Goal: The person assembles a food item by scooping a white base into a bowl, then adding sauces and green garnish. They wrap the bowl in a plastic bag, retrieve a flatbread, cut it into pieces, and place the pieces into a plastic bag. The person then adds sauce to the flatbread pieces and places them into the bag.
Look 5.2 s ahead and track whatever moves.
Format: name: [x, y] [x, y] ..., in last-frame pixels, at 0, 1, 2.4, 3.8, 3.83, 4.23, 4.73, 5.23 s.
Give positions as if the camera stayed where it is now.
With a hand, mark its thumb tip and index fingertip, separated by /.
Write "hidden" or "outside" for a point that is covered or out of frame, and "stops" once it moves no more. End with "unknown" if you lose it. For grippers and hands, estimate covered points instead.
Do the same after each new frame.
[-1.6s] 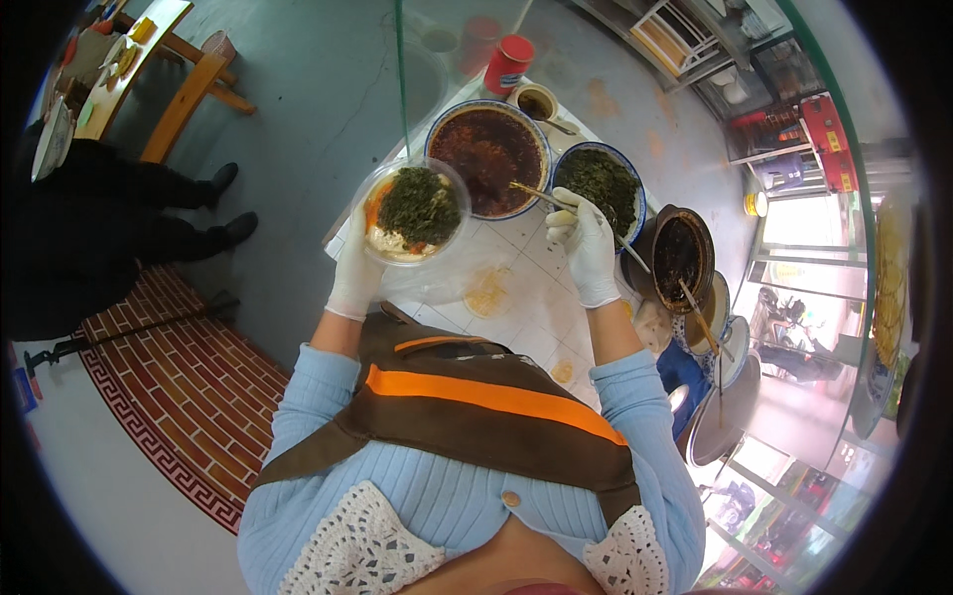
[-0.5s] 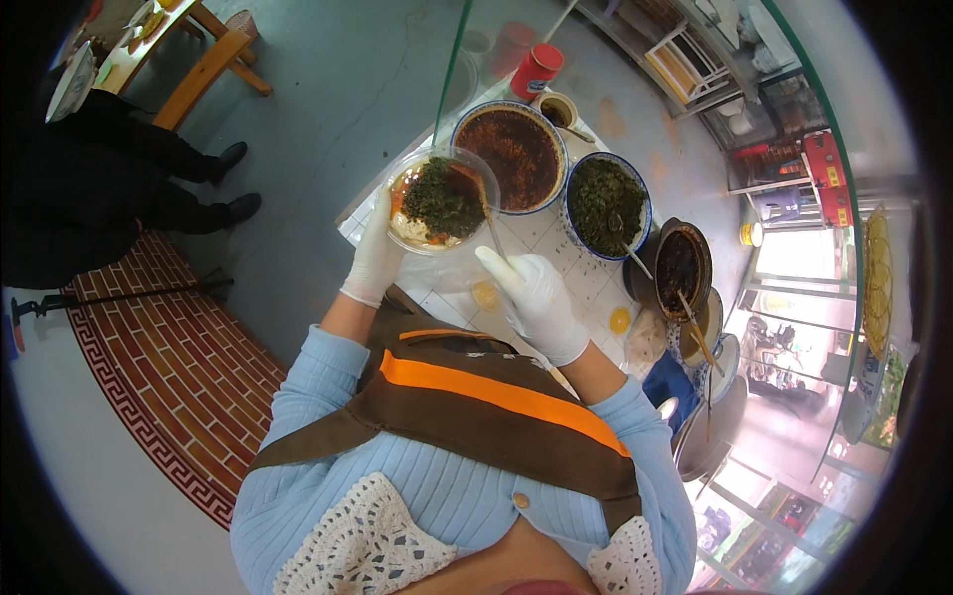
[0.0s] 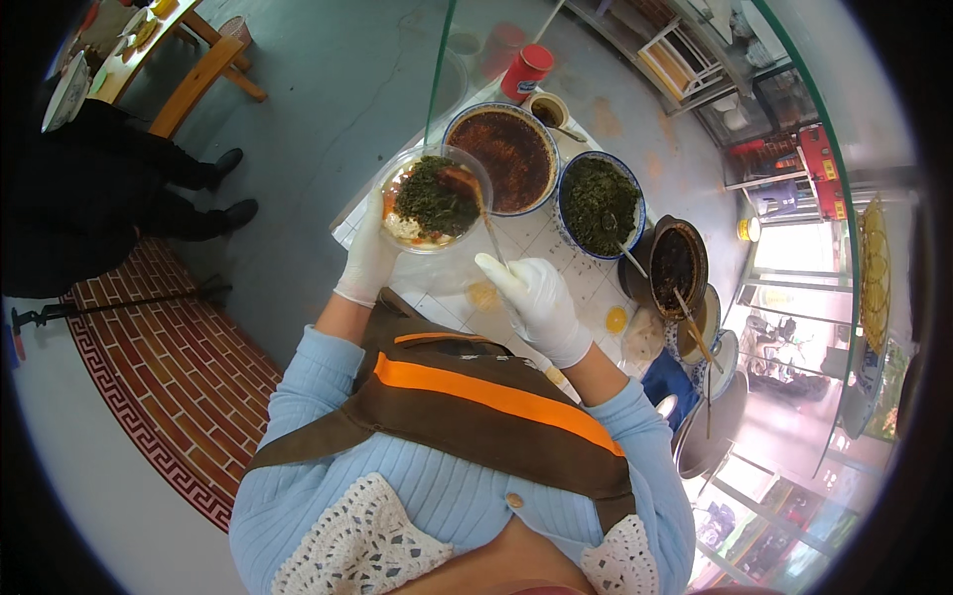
clear plastic bowl of food: [432, 199] [443, 216] [536, 322] [547, 325] stops
metal chili sauce spoon: [487, 223] [521, 181] [535, 204] stops
thin clear plastic wrapping bag: [430, 272] [430, 272] [430, 272] [474, 408] [478, 412] [511, 405] [518, 358] [540, 335]
left hand: [377, 190]/[405, 181] [381, 202]/[413, 193] [504, 304]/[499, 297] [473, 383]/[460, 382] [485, 389]/[468, 385] [483, 379]/[468, 376] [475, 315]/[482, 311] [504, 292]/[504, 290]
right hand: [505, 292]/[481, 258] [540, 215]/[529, 194] [578, 337]/[560, 332] [520, 394]/[519, 360] [527, 401]/[532, 357] [532, 393]/[533, 384] [555, 359]/[554, 354] [578, 335]/[574, 331]

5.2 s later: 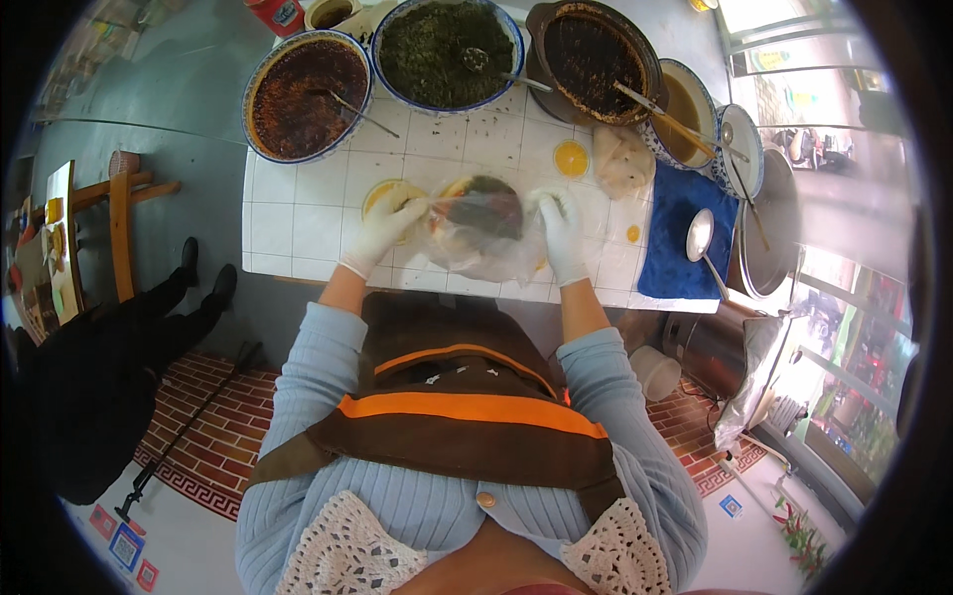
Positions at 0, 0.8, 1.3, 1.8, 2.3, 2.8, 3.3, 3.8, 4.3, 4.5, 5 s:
clear round plastic lid: hidden hidden hidden hidden hidden [569, 300] [478, 217] [478, 213] [480, 218] [483, 209] [468, 212]
left hand: [422, 207]/[425, 204] [428, 204]/[420, 194] [395, 214]/[390, 183] [421, 219]/[420, 198] [370, 227]/[364, 202] [411, 307]/[416, 274] [437, 216]/[411, 187] [463, 211]/[471, 161] [482, 261]/[457, 195] [468, 248]/[447, 187] [405, 214]/[402, 196]
right hand: [540, 200]/[533, 198] [510, 176]/[506, 174] [547, 193]/[543, 174] [529, 201]/[520, 181] [556, 249]/[560, 244] [605, 293]/[599, 297] [519, 200]/[518, 169] [486, 199]/[481, 162] [488, 242]/[510, 191] [485, 237]/[508, 183] [507, 222]/[513, 203]

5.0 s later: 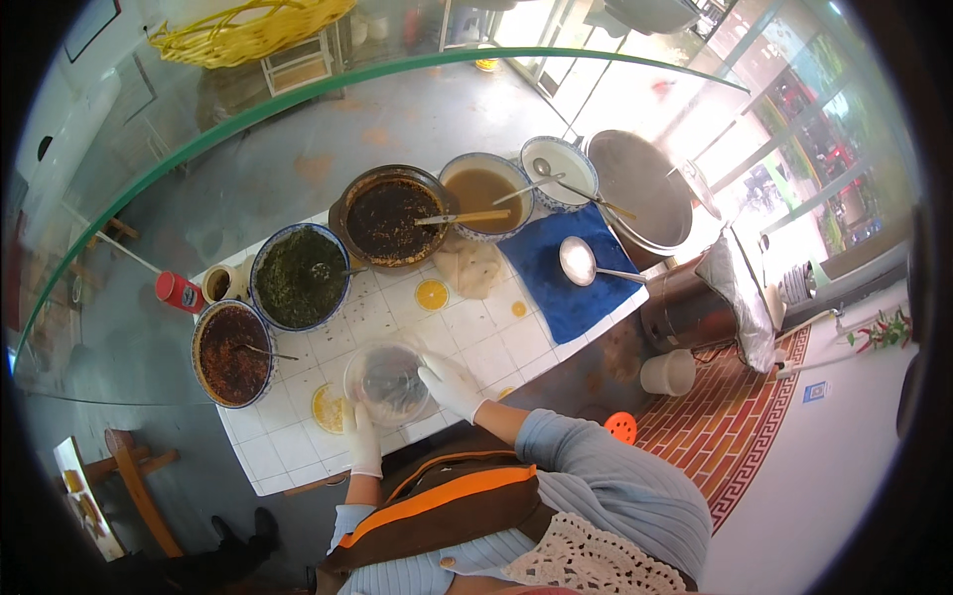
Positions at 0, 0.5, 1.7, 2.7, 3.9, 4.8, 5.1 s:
clear plastic bowl of food: [390, 382] [382, 343] stops
thin clear plastic wrapping bag: [390, 387] [382, 348] stops
clear round plastic lid: [390, 379] [382, 340] stops
white plastic bucket: [669, 373] [669, 373] [669, 373] [669, 373] [655, 378] [714, 267] [717, 251]
wooden drawer: [317, 485] hidden [332, 466] [473, 393] stops
left hand: [354, 405]/[346, 393] [345, 359]/[346, 348] [352, 476]/[330, 467] [501, 420]/[490, 419] [642, 371]/[635, 371] [677, 278]/[669, 280] [666, 253]/[675, 262]
right hand: [420, 369]/[418, 353] [410, 330]/[408, 319] [616, 428]/[611, 430] [656, 409]/[652, 412] [646, 406]/[645, 406] [736, 280]/[732, 273] [737, 230]/[731, 219]

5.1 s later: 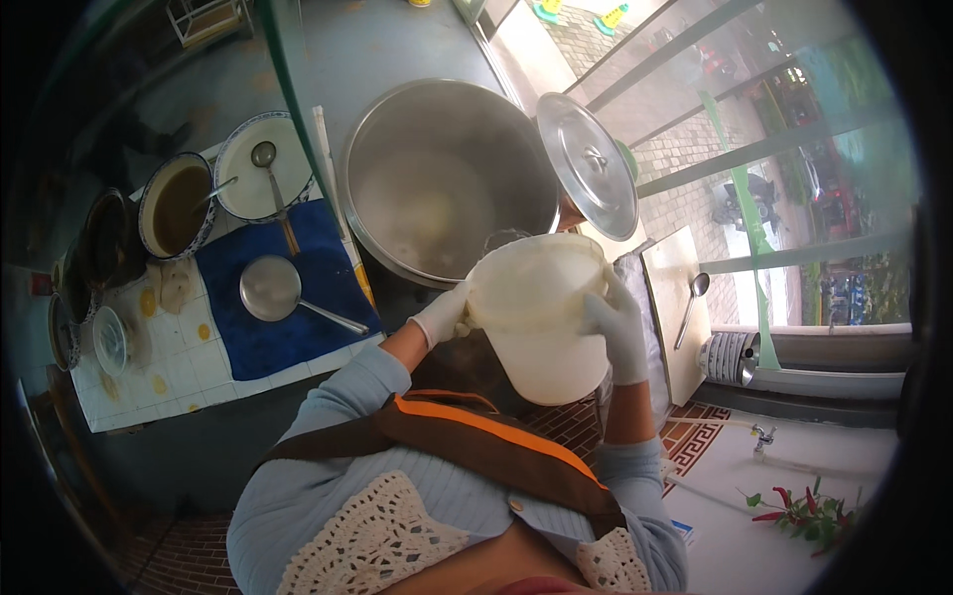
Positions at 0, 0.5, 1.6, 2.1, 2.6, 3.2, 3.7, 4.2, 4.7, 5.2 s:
white plastic bucket: [542, 312] [539, 286] [533, 390] [504, 405] [515, 400] stops
wooden drawer: [213, 386] [213, 386] [213, 386] [213, 386] [213, 386] [138, 413] [144, 442] [135, 445] stops
plain clear plastic bag: hidden hidden hidden hidden hidden hidden [134, 440] [134, 440] [136, 439] [96, 447]
left hand: [473, 283]/[484, 299] [466, 268]/[476, 279] [476, 380]/[474, 361] [246, 475]/[239, 470] [269, 498]/[266, 497] [156, 422]/[149, 412] [183, 473]/[183, 468] [166, 433]/[169, 432] [131, 442]/[134, 444] [112, 455]/[115, 463]
right hand: [590, 292]/[600, 263] [557, 200]/[551, 203] [545, 431]/[546, 422] [486, 427]/[487, 427] [444, 423]/[443, 428] [351, 462]/[353, 457] [181, 449]/[182, 442] [180, 466]/[189, 463] [161, 455]/[172, 449] [106, 446]/[110, 443]

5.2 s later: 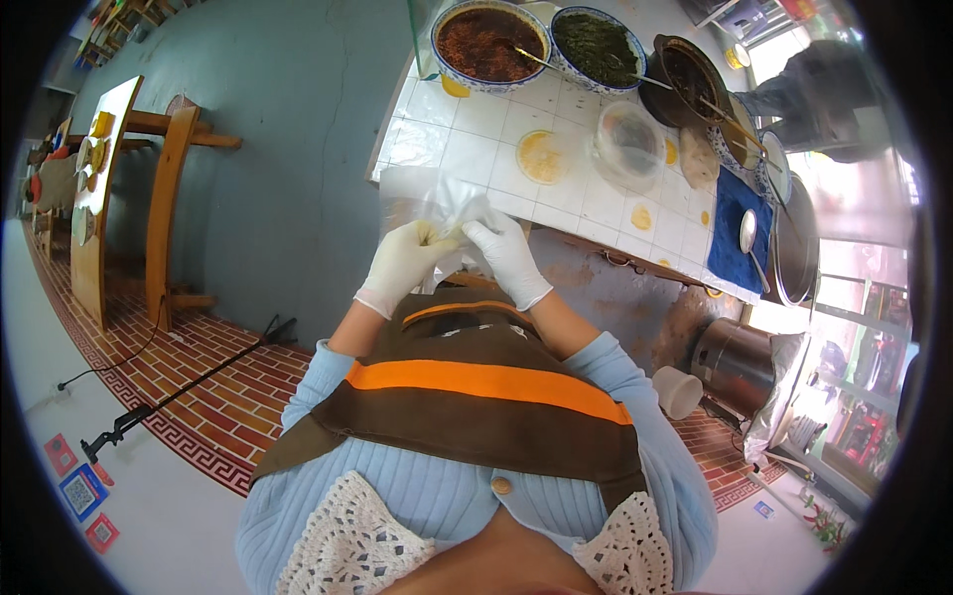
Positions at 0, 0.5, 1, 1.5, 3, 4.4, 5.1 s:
wooden drawer: [454, 265] [454, 265] [454, 265] [454, 265] [452, 241] [454, 230] [454, 230]
plain clear plastic bag: [439, 213] [453, 233] [457, 222] [474, 212] [692, 198] stops
left hand: [455, 243]/[431, 256] [447, 218]/[437, 223] [414, 179]/[406, 185] [442, 151]/[454, 163] [417, 280]/[416, 268] [447, 258]/[463, 242] [456, 247]/[454, 249]
right hand: [464, 223]/[456, 223] [462, 232]/[459, 225] [505, 222]/[509, 222] [526, 228]/[522, 226] [473, 234]/[473, 231] [438, 294]/[443, 301] [469, 254]/[463, 252]

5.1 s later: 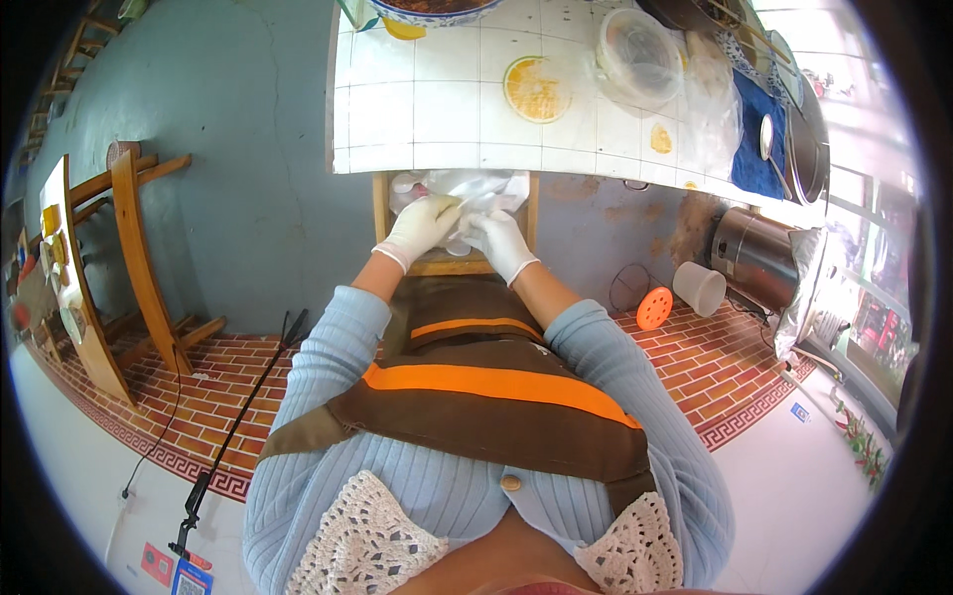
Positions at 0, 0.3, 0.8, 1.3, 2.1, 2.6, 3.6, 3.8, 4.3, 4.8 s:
clear plastic bag with red print: [459, 208] [463, 207] [478, 216] [507, 226] [593, 199] [630, 208] [611, 146] [635, 159] [644, 151] [602, 174]
left hand: [455, 210]/[453, 211] [457, 203]/[456, 200] [455, 204]/[460, 182] [509, 261]/[511, 245] [560, 225]/[555, 227] [605, 247]/[593, 228] [629, 185]/[608, 198] [652, 201]/[635, 210] [632, 148]/[632, 155] [512, 116]/[515, 125]
right hand: [472, 213]/[463, 211] [472, 215]/[464, 213] [474, 233]/[474, 244] [525, 255]/[520, 271] [571, 247]/[562, 242] [607, 237]/[589, 227] [625, 184]/[607, 189] [664, 185]/[648, 186] [661, 181]/[649, 180] [675, 194]/[662, 175]

